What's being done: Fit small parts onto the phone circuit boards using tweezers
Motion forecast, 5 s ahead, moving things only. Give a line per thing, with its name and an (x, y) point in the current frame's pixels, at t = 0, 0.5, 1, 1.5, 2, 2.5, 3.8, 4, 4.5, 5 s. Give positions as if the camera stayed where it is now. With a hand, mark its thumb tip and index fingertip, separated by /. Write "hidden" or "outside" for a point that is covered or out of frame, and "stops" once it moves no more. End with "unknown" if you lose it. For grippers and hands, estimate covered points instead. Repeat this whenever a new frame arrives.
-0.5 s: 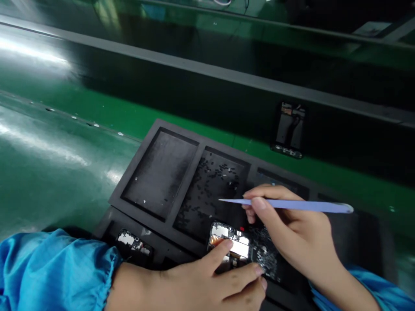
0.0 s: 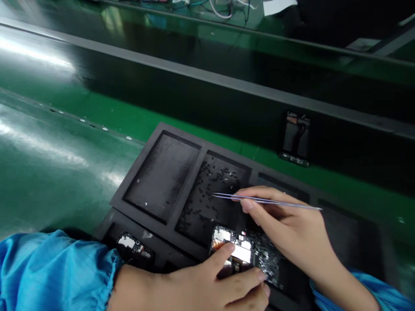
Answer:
lavender tweezers: (267, 201) (287, 200) (303, 236) (300, 235) (293, 237) (331, 217) (312, 246) (309, 251) (300, 241) (296, 238)
open phone assembly with circuit board: (231, 259) (231, 268) (230, 287) (231, 289) (232, 289) (234, 290) (234, 286) stops
left hand: outside/(260, 299) outside/(264, 305) (215, 226)/(222, 231) (216, 229)/(226, 237) (218, 230)/(223, 236) (227, 228)/(221, 234) (217, 228)/(219, 228) (218, 229)/(220, 230) (220, 227)/(218, 229) (217, 229)/(217, 227)
right hand: (241, 197)/(238, 201) (256, 195)/(255, 195) (269, 219)/(281, 235) (269, 222)/(278, 236) (268, 227)/(278, 241) (298, 214)/(317, 223) unknown

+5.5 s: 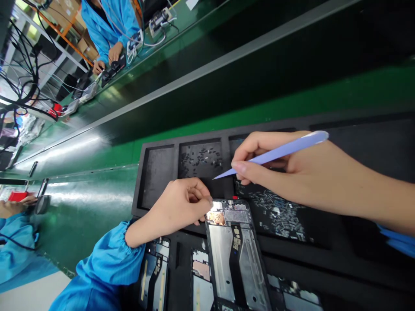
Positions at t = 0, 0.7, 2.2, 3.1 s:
lavender tweezers: (272, 155) (259, 154) outside hidden
open phone assembly with circuit board: (234, 252) (237, 258) (201, 108) (315, 62)
left hand: (208, 205)/(208, 204) (208, 204)/(207, 201) (211, 127)/(190, 91) (174, 144)/(171, 136)

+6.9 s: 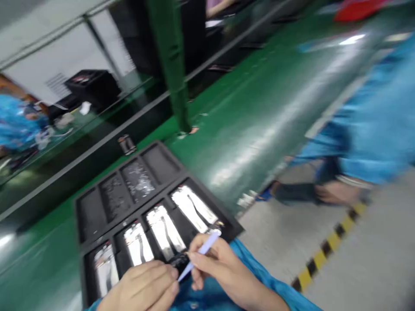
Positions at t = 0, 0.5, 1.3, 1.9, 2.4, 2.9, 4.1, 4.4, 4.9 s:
lavender tweezers: (200, 254) (164, 229) (162, 224) (184, 178) (158, 202) (159, 202) (142, 175) (127, 188) (127, 194)
left hand: (162, 296)/(179, 291) (134, 261)/(133, 246) (133, 245)/(138, 244) (149, 235)/(145, 219) (156, 240)/(151, 221) (157, 241)/(148, 219) (160, 243)/(149, 218) stops
right hand: (188, 257)/(190, 258) (155, 225)/(166, 236) (151, 225)/(160, 232) (175, 180)/(188, 179) (149, 206)/(155, 211) (150, 205)/(155, 210) (133, 187)/(139, 186) (121, 195)/(125, 197) (123, 201)/(124, 203)

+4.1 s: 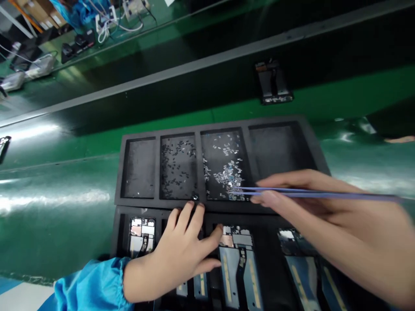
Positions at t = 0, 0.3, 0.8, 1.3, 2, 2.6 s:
lavender tweezers: (314, 194) (221, 175) (216, 184) (216, 185) (216, 188) outside
left hand: (219, 265)/(220, 226) (222, 267)/(219, 227) (225, 267)/(217, 227) (222, 263)/(217, 227) (220, 263)/(218, 228) (227, 270)/(224, 234)
right hand: (263, 197)/(260, 194) (203, 177)/(203, 181) (201, 187)/(198, 190) (201, 190)/(200, 195) (201, 194)/(199, 197) (377, 236)/outside

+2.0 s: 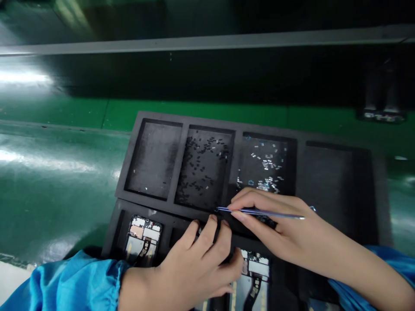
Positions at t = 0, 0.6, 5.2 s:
left hand: (227, 284)/(238, 250) (235, 295)/(246, 260) (233, 272)/(273, 258)
right hand: (236, 213)/(231, 216) outside unknown

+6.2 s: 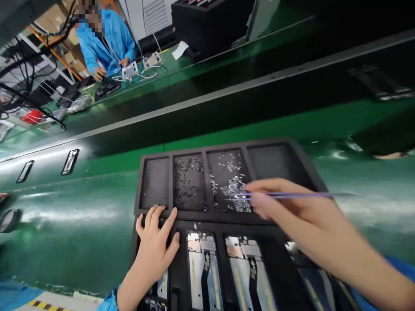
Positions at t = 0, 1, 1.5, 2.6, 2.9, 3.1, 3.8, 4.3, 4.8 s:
lavender tweezers: (289, 195) (204, 196) (202, 199) (199, 202) (199, 199) (208, 192) (212, 230) (222, 221) (216, 193)
left hand: (170, 231)/(176, 211) (167, 233)/(173, 216) (168, 231)/(174, 216) (168, 231)/(174, 215) (168, 231)/(173, 214) (169, 234)/(173, 218) (179, 247)/(186, 235) stops
right hand: (236, 193)/(229, 195) (192, 199)/(186, 199) (193, 204)/(182, 199) (191, 207)/(178, 199) (191, 202)/(180, 201) (196, 197)/(192, 201) (196, 224)/(198, 235) (202, 218)/(209, 231) (194, 197)/(194, 198)

